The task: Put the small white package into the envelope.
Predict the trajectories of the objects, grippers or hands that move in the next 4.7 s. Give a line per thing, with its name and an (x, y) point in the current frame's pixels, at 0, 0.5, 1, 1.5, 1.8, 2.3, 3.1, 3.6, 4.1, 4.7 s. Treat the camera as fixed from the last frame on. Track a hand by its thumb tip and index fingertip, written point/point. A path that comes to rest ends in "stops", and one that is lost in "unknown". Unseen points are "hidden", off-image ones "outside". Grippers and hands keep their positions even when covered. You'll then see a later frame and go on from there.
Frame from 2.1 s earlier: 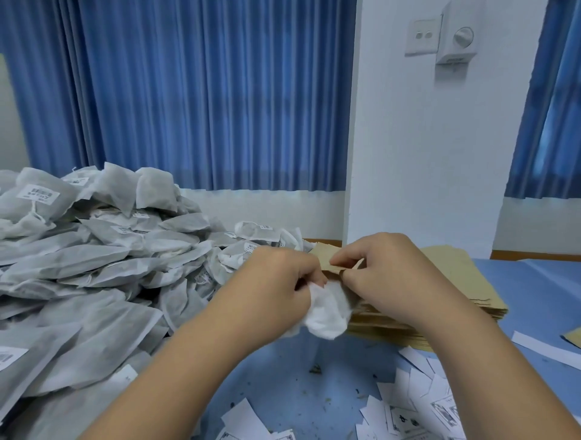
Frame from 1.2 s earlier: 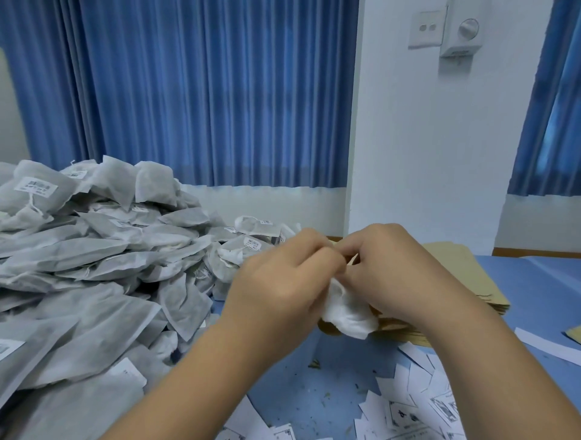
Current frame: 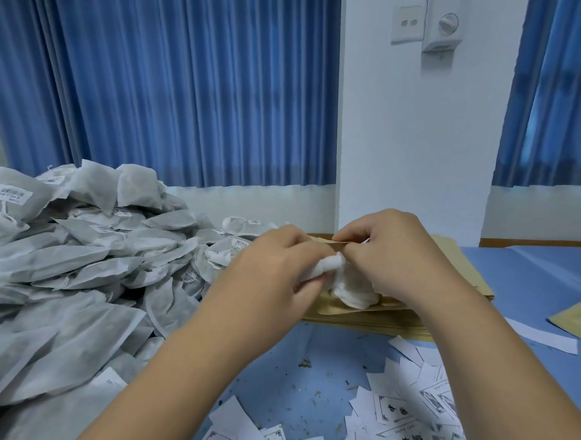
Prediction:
kraft paper envelope: (368, 277) (355, 282) (331, 287) (316, 290) (315, 292) (318, 290) (333, 288) (365, 291) (356, 290) (352, 282)
small white sachet: (347, 281) (339, 290) (326, 290) (313, 290) (313, 292) (316, 290) (328, 287) hidden hidden hidden
bunch of white sachets: hidden hidden hidden hidden hidden (143, 255) (220, 261) (328, 277) (313, 308) (296, 312)
small white sachet with barcode tag: hidden hidden hidden hidden hidden hidden (254, 336) (284, 368) stops
left hand: (325, 273)/(339, 263) (323, 295)/(322, 293) (313, 289)/(313, 298) (178, 266)/(184, 238) (158, 277)/(163, 254) (160, 255)/(158, 258) (224, 233)/(208, 241) (305, 277)/(311, 267) (288, 295)/(297, 280) (287, 264)/(304, 263)
right hand: (348, 248)/(327, 249) (338, 248)/(311, 235) (316, 257)/(296, 249) (319, 264)/(298, 256) (322, 267)/(299, 264) (326, 264)/(300, 258) (338, 255)/(316, 248) (358, 258)/(364, 259) (340, 278)/(327, 257) (342, 250)/(324, 247)

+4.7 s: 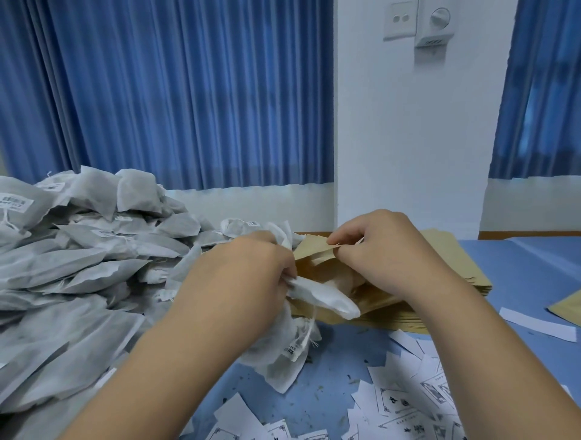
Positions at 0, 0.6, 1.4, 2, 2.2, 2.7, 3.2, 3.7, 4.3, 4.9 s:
kraft paper envelope: (350, 277) (346, 281) (350, 278) (343, 291) (352, 285) (344, 282) (342, 283) (355, 284) (336, 284) (312, 280)
bunch of white sachets: (295, 308) (295, 331) (338, 301) (334, 291) (334, 283) (340, 285) (338, 286) (358, 289) hidden hidden
small white sachet with barcode tag: (287, 358) (287, 358) (287, 358) (287, 358) (287, 358) (287, 354) (290, 351) (300, 285) (318, 282) (311, 283)
left hand: (285, 261)/(301, 260) (332, 296)/(323, 253) (319, 319)/(321, 292) (322, 296)/(328, 292) (322, 287)/(342, 246) (285, 364)/(284, 317) (282, 364)/(299, 335) (307, 312)/(312, 271) (323, 281)/(306, 278) (304, 288)/(308, 280)
right hand: (339, 246)/(321, 243) (328, 251)/(315, 257) (336, 248)/(317, 244) (335, 243)/(310, 238) (343, 240)/(321, 236) (353, 237)/(329, 232) (347, 240)/(327, 238) (346, 241)/(325, 238) (322, 241)/(303, 237) (295, 242)/(269, 238)

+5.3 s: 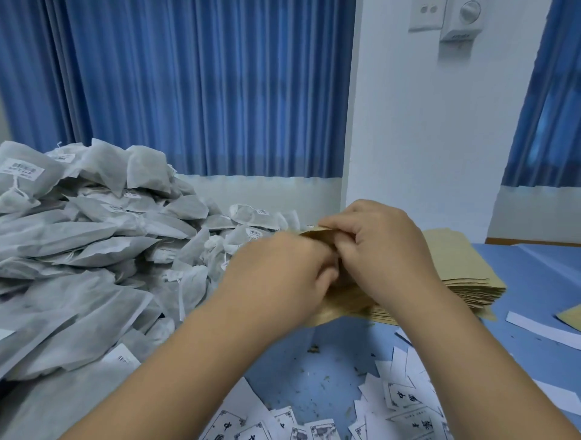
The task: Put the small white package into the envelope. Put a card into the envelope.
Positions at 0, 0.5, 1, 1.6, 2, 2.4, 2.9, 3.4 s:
kraft paper envelope: (345, 277) (359, 283) (372, 265) (381, 278) (390, 291) (391, 294) (399, 294) (397, 280)
small white sachet with barcode tag: (332, 271) (327, 272) (334, 275) (344, 279) (358, 288) (360, 290) (361, 288) (351, 281)
white printed card: hidden hidden hidden outside outside outside (442, 420) hidden
left hand: (338, 260)/(333, 258) (297, 244)/(311, 261) (323, 235)/(342, 244) (325, 245)/(356, 245) (339, 259)/(363, 253) (340, 262)/(363, 255) (349, 263)/(365, 252) (341, 261)/(365, 277)
right hand: (335, 229)/(315, 233) (342, 221)/(325, 205) (331, 289)/(334, 295) (396, 388)/(353, 383) (394, 425)/(362, 413) (385, 434)/(359, 426) (449, 371)/(447, 384) (388, 307)/(384, 315)

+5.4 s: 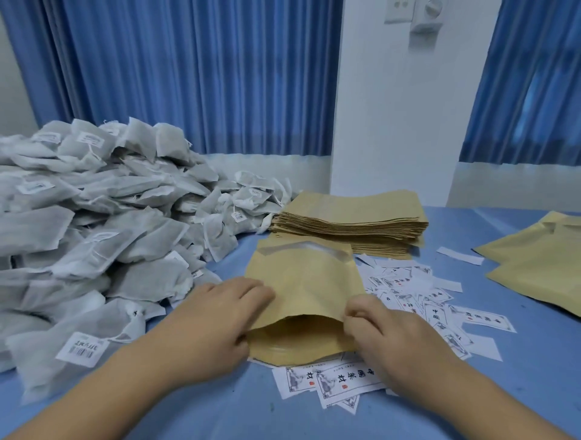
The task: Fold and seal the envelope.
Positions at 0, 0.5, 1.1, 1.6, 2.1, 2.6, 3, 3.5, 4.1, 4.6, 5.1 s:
kraft paper envelope: (301, 292) (301, 286) (304, 276) (303, 279) (307, 284) (316, 280) (316, 278) (323, 276) (325, 274) (350, 283) (574, 271)
left hand: (244, 332)/(281, 290) (303, 366)/(317, 326) (250, 324)/(259, 322) (245, 313)/(244, 320) (257, 325)/(255, 323) (289, 335)/(275, 334) (311, 334)/(306, 329) (328, 317)/(314, 322) (274, 300)/(270, 274) (307, 294)/(316, 281) (486, 267)/(493, 266)
right hand: (365, 357)/(350, 335) (351, 356)/(324, 340) (359, 313)/(362, 333) (390, 337)/(367, 321) (379, 336)/(363, 327) (355, 318)/(359, 327) (354, 320)/(355, 326) (357, 318)/(360, 319) (373, 304)/(368, 298) (382, 327)/(379, 306) outside

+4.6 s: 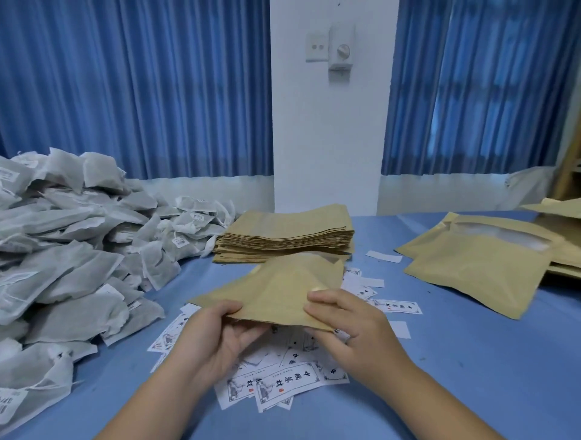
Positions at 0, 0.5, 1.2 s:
kraft paper envelope: (281, 290) (440, 257) outside
left hand: (245, 306)/(254, 293) (386, 262)/(392, 260) outside
right hand: (308, 325)/(306, 307) (480, 303)/(470, 286) outside

